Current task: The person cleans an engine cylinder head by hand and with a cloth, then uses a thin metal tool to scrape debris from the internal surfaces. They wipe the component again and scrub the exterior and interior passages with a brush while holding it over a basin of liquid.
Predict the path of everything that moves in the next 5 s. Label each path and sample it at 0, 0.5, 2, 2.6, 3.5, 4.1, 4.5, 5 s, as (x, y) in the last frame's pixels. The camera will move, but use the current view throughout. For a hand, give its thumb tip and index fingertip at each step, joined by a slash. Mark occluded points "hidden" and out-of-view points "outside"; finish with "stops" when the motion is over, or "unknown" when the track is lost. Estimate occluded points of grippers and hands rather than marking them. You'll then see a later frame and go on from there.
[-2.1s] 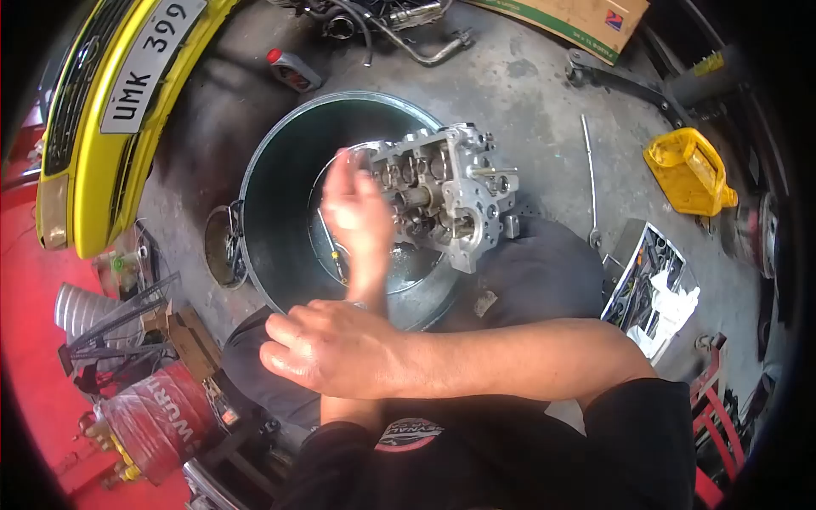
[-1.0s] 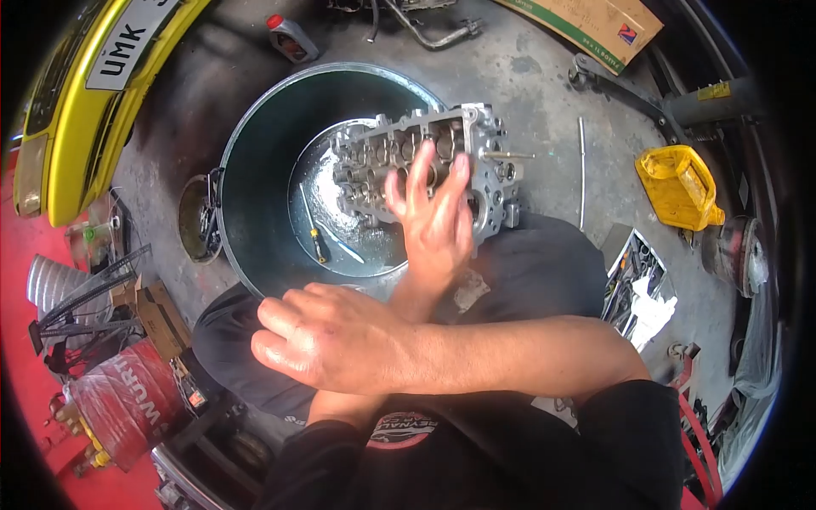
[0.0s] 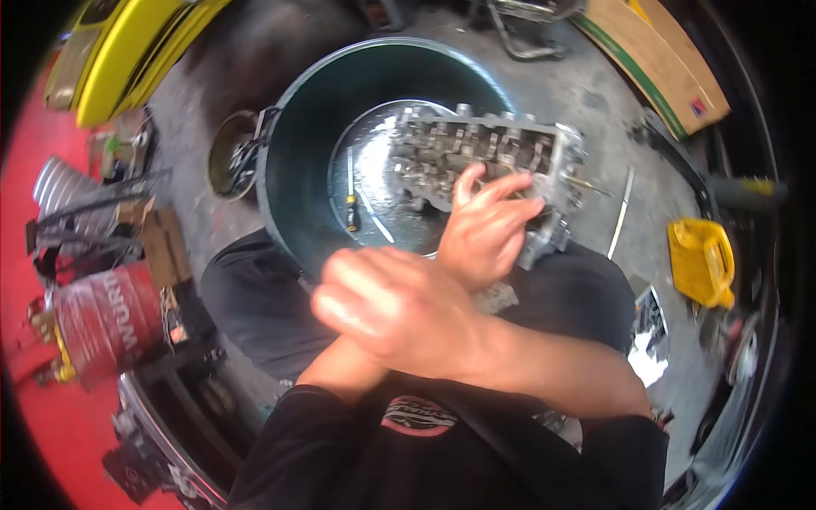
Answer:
left hand: (516, 226)/(538, 206) (355, 128)/(359, 127) (473, 217)/(479, 205) (515, 216)/(541, 190) (515, 229)/(541, 191) (511, 222)/(530, 201) (515, 217)/(539, 189) (517, 222)/(532, 192)
right hand: (343, 319)/(351, 307) (379, 275)/(385, 268) (375, 338)/(386, 332) (370, 364)/(387, 354) (359, 371)/(376, 359) (379, 340)/(382, 329) (361, 340)/(373, 329) (363, 344)/(373, 331)

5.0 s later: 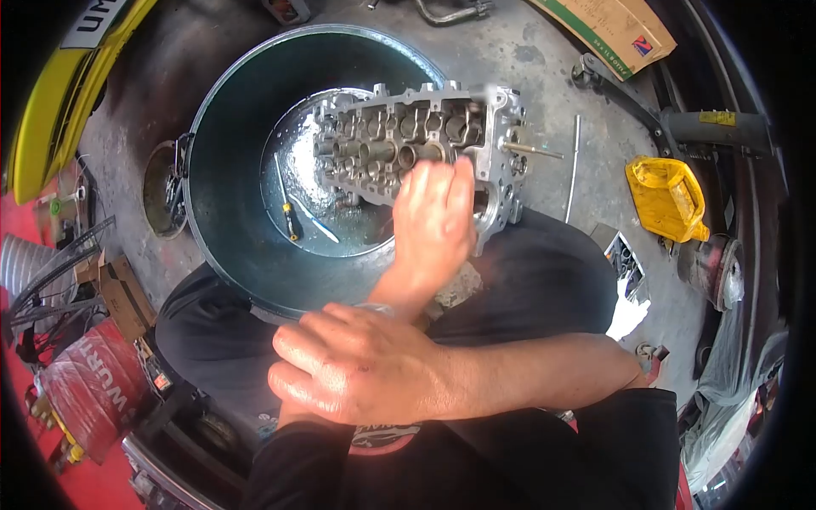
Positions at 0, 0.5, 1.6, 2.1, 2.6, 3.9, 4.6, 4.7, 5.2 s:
small white cloth wad: hidden hidden hidden hidden hidden (381, 168) (501, 129) (506, 120) (454, 155)
left hand: (455, 206)/(465, 171) (473, 198)/(473, 157) (423, 172)/(433, 141) (427, 158)/(440, 132) (429, 164)/(446, 140) (478, 183)/(488, 151) (453, 199)/(445, 192) (453, 209)/(445, 201) (405, 243)/(403, 220)
right hand: (306, 389)/(310, 377) (320, 395)/(315, 383) (159, 204)/(155, 186) (170, 173)/(171, 147) (180, 205)/(178, 175) (335, 176)/(352, 149) (473, 146)/(486, 114) (477, 137)/(488, 109) (485, 120)/(496, 99)

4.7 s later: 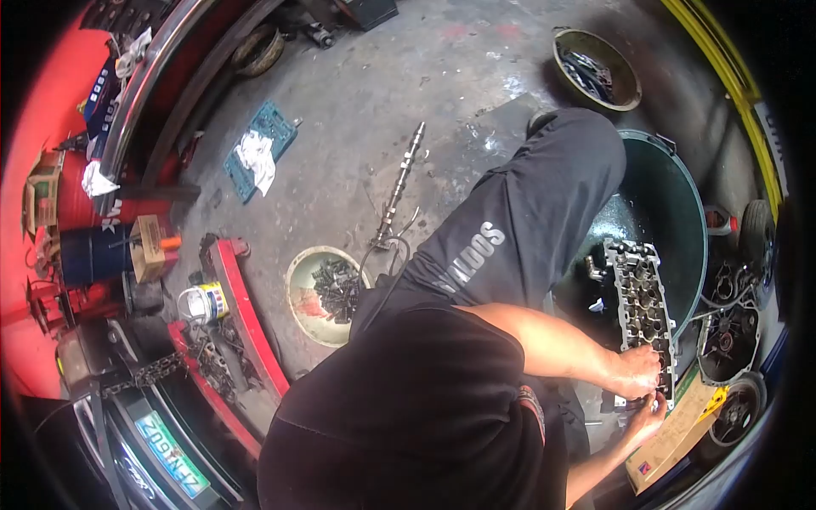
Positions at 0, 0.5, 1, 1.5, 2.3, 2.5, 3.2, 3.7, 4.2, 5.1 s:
long-nose metal pliers: (398, 228) (398, 228) (398, 228) (423, 161) (416, 118) (412, 98) (606, 309) (631, 305) (628, 334) (644, 339)
small white cloth wad: (657, 404) (654, 386) (651, 365) (646, 341) (586, 338) (582, 322) (628, 355) (598, 351) (572, 346) (581, 344)
left hand: (640, 391)/(639, 384) (671, 401)/(669, 392) (687, 305)/(691, 283) (431, 169)/(427, 156) (415, 196)/(412, 203) (422, 100)/(423, 101) (648, 339)/(656, 326) (668, 362)/(657, 357) (666, 395)/(654, 391) (666, 402)/(654, 397)
right hand: (654, 392)/(659, 393) (657, 393)/(660, 395) (670, 349)/(684, 341) (637, 322)/(638, 328) (583, 323)/(579, 337) (583, 314)/(580, 320) (633, 340)/(638, 325) (598, 376)/(594, 376) (571, 334)/(565, 324) (574, 344)/(573, 331)

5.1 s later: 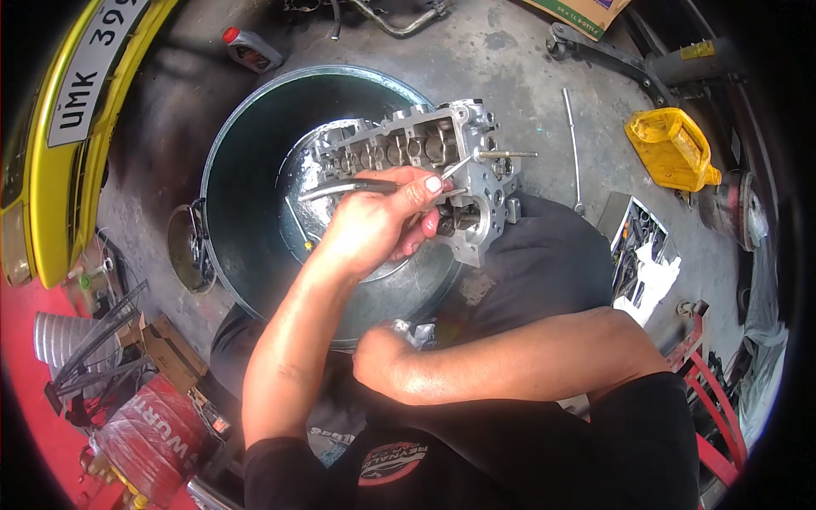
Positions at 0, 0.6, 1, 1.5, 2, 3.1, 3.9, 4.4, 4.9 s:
long-nose metal pliers: (389, 187) (383, 225) (397, 231) (417, 248) (391, 247) (416, 216) (401, 236) (403, 252) (402, 242)
left hand: (440, 179)/(446, 196) (433, 207)/(430, 203) (449, 211)/(443, 203) (453, 217)/(442, 198) (437, 225)/(430, 212) (463, 208)/(451, 196) (443, 218)/(433, 206) (439, 226)/(432, 207) (439, 218)/(435, 206)
right hand: (394, 370)/(386, 361) (391, 367)/(389, 359) (381, 365)/(379, 354) (380, 366)/(379, 356) (372, 364)/(370, 355) (390, 381)/(385, 366) (367, 350)/(355, 335) (393, 354)/(386, 341) (408, 360)/(404, 352)

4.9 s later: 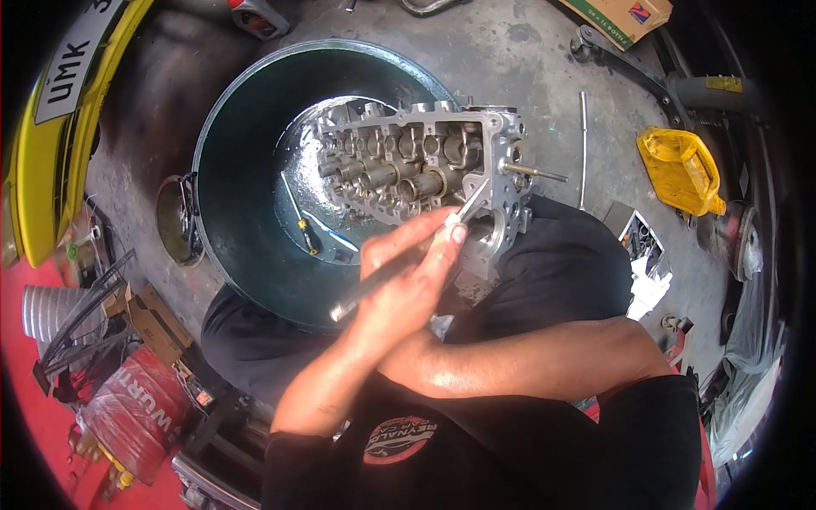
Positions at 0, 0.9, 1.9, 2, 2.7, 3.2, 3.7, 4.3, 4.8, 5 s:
long-nose metal pliers: (414, 252) (413, 201) (455, 244) (456, 245) (458, 245) (441, 213) (404, 243) (302, 251) hidden hidden
small white cloth wad: hidden (435, 316) (440, 314) (441, 314) (433, 315) (421, 314) (422, 316) (507, 335) (573, 347) (596, 351)
left hand: (457, 234)/(452, 217) (462, 204)/(453, 207) (485, 229)/(476, 217) (484, 230)/(474, 218) (477, 236)/(483, 213) (490, 219)/(480, 201) (458, 236)/(446, 222) (312, 249)/(291, 243) (370, 272)/(359, 260) (381, 261)/(370, 249)
right hand: (403, 360)/(399, 350) (409, 355)/(402, 346) (403, 352)/(394, 341) (405, 353)/(399, 342) (404, 353)/(402, 348) (402, 357)/(395, 349) (401, 364)/(395, 354) (344, 315)/(339, 297) (531, 420)/(526, 408) (587, 362)/(595, 352)

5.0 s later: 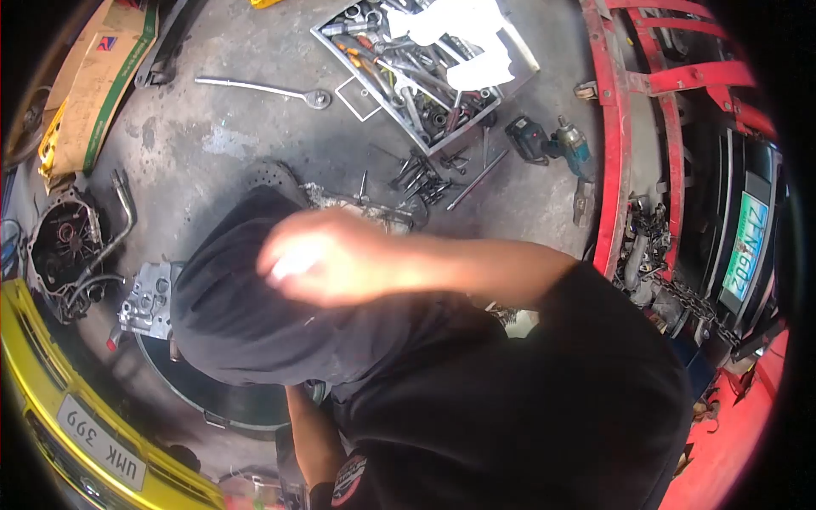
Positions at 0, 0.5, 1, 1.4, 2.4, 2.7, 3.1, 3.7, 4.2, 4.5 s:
small white cloth wad: (293, 261) (492, 141) (534, 57) outside (505, 50) (497, 102) (466, 118) (472, 132) (444, 140) (456, 133)
large crumpled white rag: (467, 36) (467, 36) (461, 27) (503, 40) (472, 9) stops
left hand: (279, 335)/(276, 332) (281, 344)/(278, 340) (282, 364)/(278, 364) (273, 362)/(269, 359) (276, 365)/(265, 355) (276, 370)/(268, 364) (285, 361)/(280, 358) (293, 369)/(292, 369) (306, 368)/(300, 365) (297, 360)/(290, 355)
right hand: (297, 286)/(283, 273) (480, 140)/(488, 125) (455, 57)/(454, 12) (539, 6)/(552, 1) (488, 25)/(497, 3) (500, 78)/(506, 76) (455, 119)/(458, 112) (440, 120)/(441, 119) (434, 118)/(438, 115) (433, 118)/(440, 111)

